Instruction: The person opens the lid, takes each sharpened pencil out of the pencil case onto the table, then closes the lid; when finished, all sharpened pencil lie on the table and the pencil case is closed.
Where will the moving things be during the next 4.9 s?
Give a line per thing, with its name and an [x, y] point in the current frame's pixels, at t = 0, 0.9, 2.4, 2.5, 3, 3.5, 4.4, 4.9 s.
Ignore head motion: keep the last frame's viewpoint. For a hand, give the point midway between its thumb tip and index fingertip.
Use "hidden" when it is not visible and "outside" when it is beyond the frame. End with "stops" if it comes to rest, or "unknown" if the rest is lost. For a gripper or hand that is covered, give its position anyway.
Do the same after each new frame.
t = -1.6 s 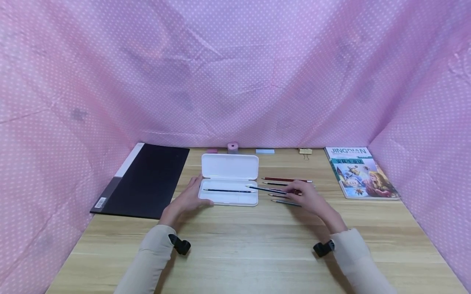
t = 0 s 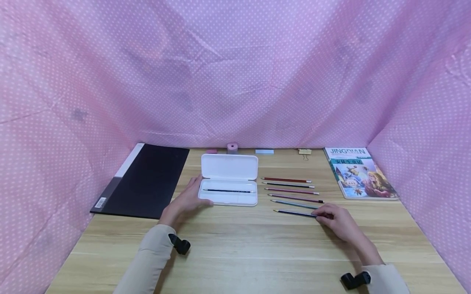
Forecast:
dark blue pencil: [229, 191] [229, 191] [229, 191] [229, 190] [228, 190] [234, 188] [294, 198] [306, 219]
right hand: [316, 218] [316, 216] [237, 190] [237, 190] [237, 193] [240, 190] [309, 204] [316, 222]

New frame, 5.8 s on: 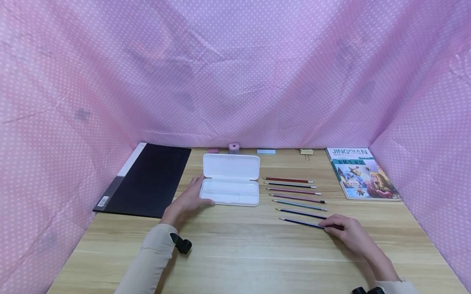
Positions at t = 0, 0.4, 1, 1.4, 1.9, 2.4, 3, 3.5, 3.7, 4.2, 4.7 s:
dark blue pencil: hidden hidden hidden hidden hidden [230, 192] [238, 190] [252, 185] [265, 187] [298, 213] [313, 233]
right hand: [323, 229] [324, 228] [305, 206] [263, 190] [236, 193] [236, 192] [241, 190] [265, 187] [279, 191] [313, 217] [328, 239]

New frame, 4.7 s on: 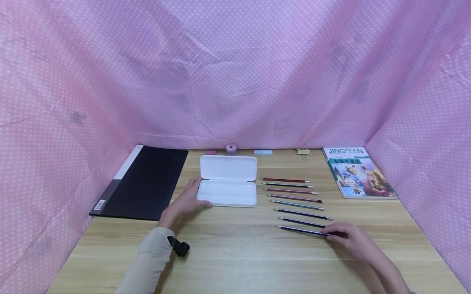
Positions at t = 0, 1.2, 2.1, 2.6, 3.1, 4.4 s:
white plastic pencil case: [227, 182] [227, 182] [227, 182] [227, 182] [226, 185] [227, 192]
right hand: [325, 238] [329, 241] [289, 189] [257, 169] [251, 167] [250, 192]

